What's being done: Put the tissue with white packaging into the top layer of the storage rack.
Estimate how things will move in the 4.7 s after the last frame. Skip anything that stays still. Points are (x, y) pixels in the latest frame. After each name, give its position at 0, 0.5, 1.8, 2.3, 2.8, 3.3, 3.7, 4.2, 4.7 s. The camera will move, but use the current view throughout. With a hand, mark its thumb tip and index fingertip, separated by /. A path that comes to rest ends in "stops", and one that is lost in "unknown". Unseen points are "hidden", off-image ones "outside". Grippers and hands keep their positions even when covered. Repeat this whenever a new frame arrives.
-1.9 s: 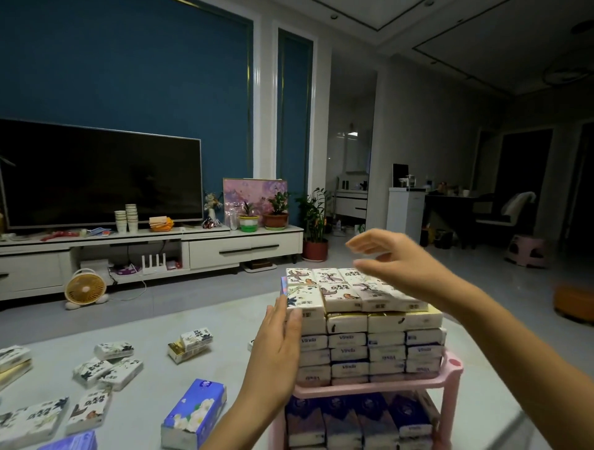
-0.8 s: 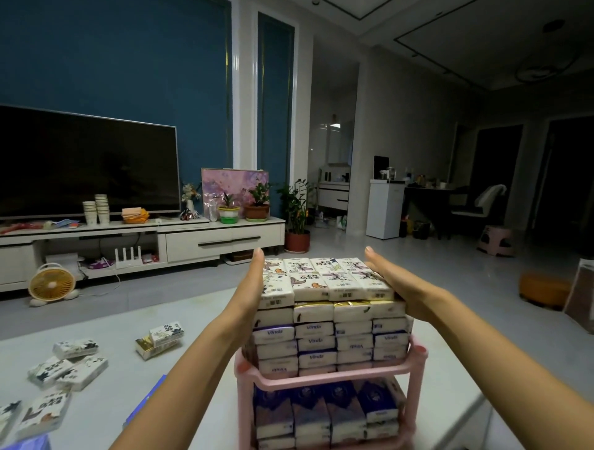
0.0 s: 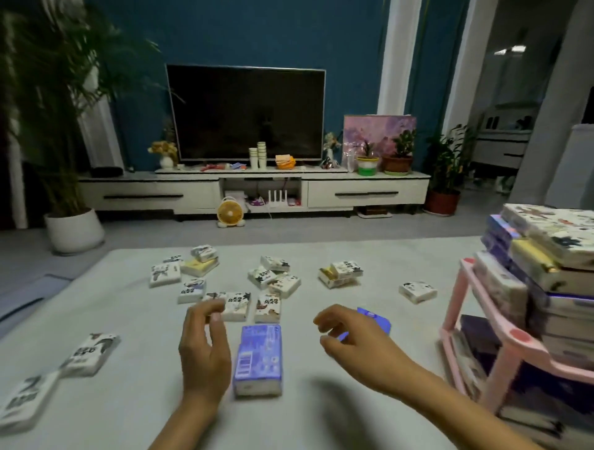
white tissue pack with orange figure: (268, 308) (265, 306) (404, 204) (554, 207) (548, 209) stops
white tissue pack with green print: (237, 305) (237, 305) outside outside outside hidden hidden hidden hidden
white tissue pack with black lettering: (26, 401) (26, 401) (26, 401) (26, 401) (26, 401) (26, 401) (26, 401) (35, 387) (96, 343)
white tissue pack with brown figure: (91, 354) (91, 354) (91, 354) (91, 354) (91, 354) (91, 354) (91, 354) (91, 354) (110, 340)
left hand: (215, 312)/(225, 303) (189, 318)/(193, 310) (389, 192)/(392, 191) (548, 183)/(538, 190) (522, 182)/(532, 196) (460, 200)/(460, 207) (147, 406)/(159, 374) (59, 383)/(18, 374) (120, 346)/(84, 332)
right hand: (321, 331)/(310, 316) (261, 317)/(262, 288) outside outside/(585, 174) outside/(588, 182) outside outside/(223, 423) outside outside

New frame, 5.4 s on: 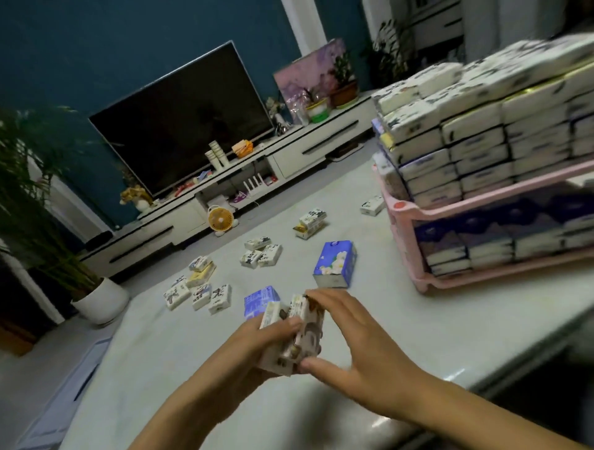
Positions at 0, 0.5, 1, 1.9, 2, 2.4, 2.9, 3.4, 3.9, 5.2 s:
white tissue pack with black lettering: (276, 337) (391, 137) (411, 30) (543, 11) (532, 18) (522, 27) hidden hidden hidden hidden
white tissue pack with brown figure: (305, 329) outside (476, 64) (470, 63) stops
white tissue pack with dark flower: (270, 254) (270, 254) (270, 254) (270, 254) (270, 254) (270, 254) (270, 254) (270, 254) (270, 254) (281, 263)
left hand: (316, 325)/(314, 316) (370, 116)/(399, 168) (397, 42)/(405, 65) (370, 81)/(369, 102) (372, 75)/(376, 106) (380, 87)/(396, 114) (430, 59)/(407, 66) (409, 44)/(404, 58) (254, 271)/(262, 263) (291, 246)/(279, 265)
right hand: (298, 363)/(299, 287) (509, 5)/outside (487, 67)/(459, 32) (554, 34)/(513, 23) (544, 38)/(500, 29) (531, 49)/(489, 39) (453, 51)/(435, 62) (446, 30)/(433, 41) (316, 345)/(302, 332) (304, 314)/(301, 300)

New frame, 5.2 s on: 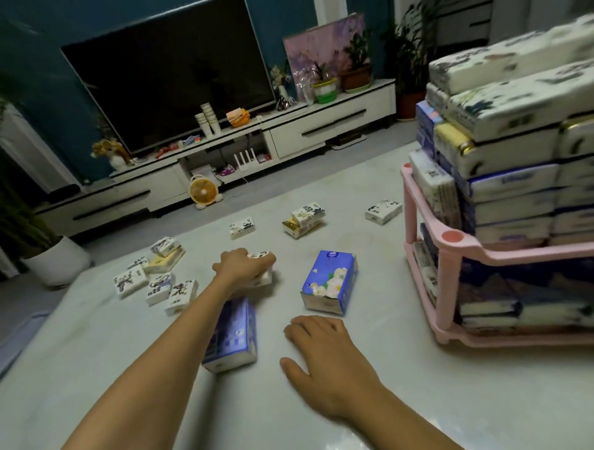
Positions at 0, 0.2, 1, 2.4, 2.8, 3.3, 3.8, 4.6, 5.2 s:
white tissue pack with dark flower: (261, 269) (253, 259) outside outside outside outside outside stops
white tissue pack with dark flower: (229, 279) (231, 283) (403, 179) (508, 88) (504, 81) (516, 79) (508, 77) stops
white tissue pack with ink figure: (181, 296) (181, 296) (181, 296) (181, 296) (181, 296) (181, 296) (181, 296) (185, 285) (165, 272)
white tissue pack with blue figure: (160, 288) (160, 288) (160, 288) (160, 288) (160, 288) (160, 288) (160, 288) (160, 288) (177, 296)
left hand: (277, 250)/(258, 268) (278, 228)/(265, 256) outside/(443, 156) (539, 77)/(460, 64) (537, 75)/(467, 63) (543, 71)/(479, 53) (299, 270)/(299, 260) (200, 280)/(171, 289) (177, 276)/(145, 280)
right hand: (282, 352)/(280, 326) (282, 343)/(296, 285) outside outside outside outside (358, 343)/(336, 326) (237, 372)/(243, 362) (235, 379)/(245, 355)

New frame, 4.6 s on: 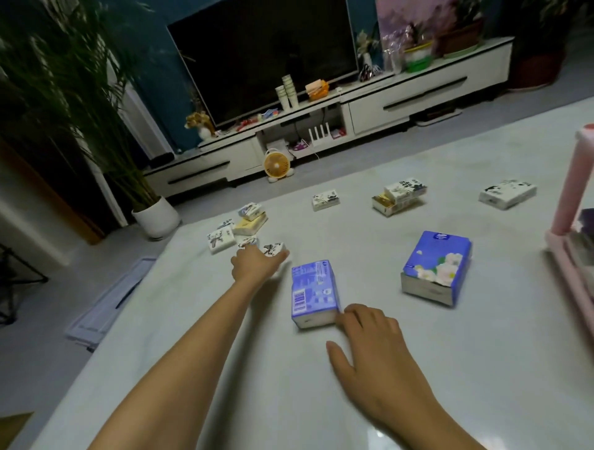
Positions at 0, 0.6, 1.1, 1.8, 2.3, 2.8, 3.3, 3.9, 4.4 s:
white tissue pack with ink figure: (272, 251) (254, 234) (297, 251) hidden hidden hidden hidden hidden hidden
white tissue pack with blue figure: (248, 244) (276, 257) (317, 275) hidden hidden hidden hidden hidden hidden
left hand: (288, 248)/(259, 253) (263, 241)/(236, 241) (310, 261)/(328, 266) unknown
right hand: (331, 344)/(335, 335) (327, 350)/(335, 328) (332, 336)/(354, 278) unknown

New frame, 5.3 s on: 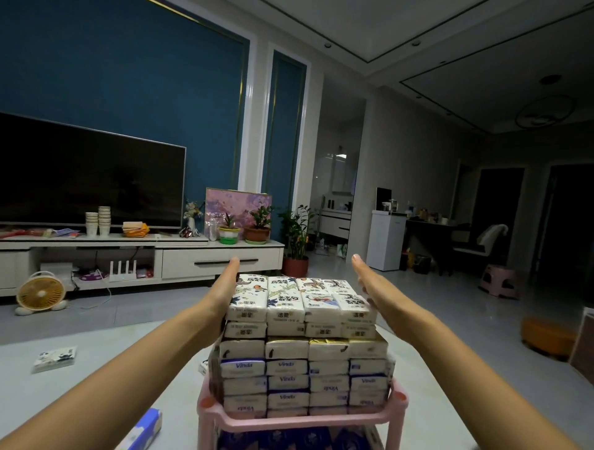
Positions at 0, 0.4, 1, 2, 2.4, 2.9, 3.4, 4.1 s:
left hand: (241, 262)/(262, 298) (253, 253)/(253, 275) (291, 291)/(264, 279) (291, 285)/(288, 281) (292, 281)/(287, 278) (241, 284)/(244, 290) outside outside
right hand: (350, 256)/(348, 265) (313, 264)/(318, 263) (291, 287)/(297, 278) (292, 283)/(294, 277) (293, 282)/(297, 275) (327, 271)/(316, 283) (87, 406)/(65, 418) (104, 390)/(110, 368)

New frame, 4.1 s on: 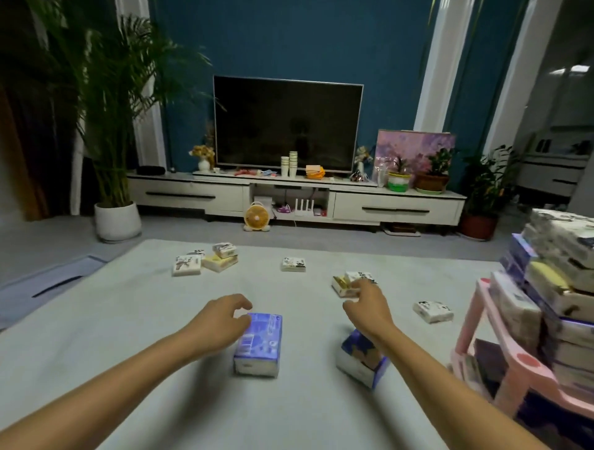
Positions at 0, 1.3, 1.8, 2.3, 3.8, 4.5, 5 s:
white printed tissue pack: (361, 279) (328, 277) (350, 142) outside outside hidden hidden
white printed tissue pack: (433, 311) hidden (372, 179) outside outside hidden hidden
left hand: (248, 310)/(254, 299) (330, 280)/(325, 264) (339, 151)/(333, 145) (570, 180)/(558, 189) (491, 163)/(480, 198) (165, 317)/(171, 307) (151, 284)/(150, 273)
right hand: (352, 302)/(351, 285) (392, 312)/(400, 307) (355, 209)/(357, 184) outside outside/(578, 125) (249, 293)/(246, 289) (179, 271)/(178, 254)

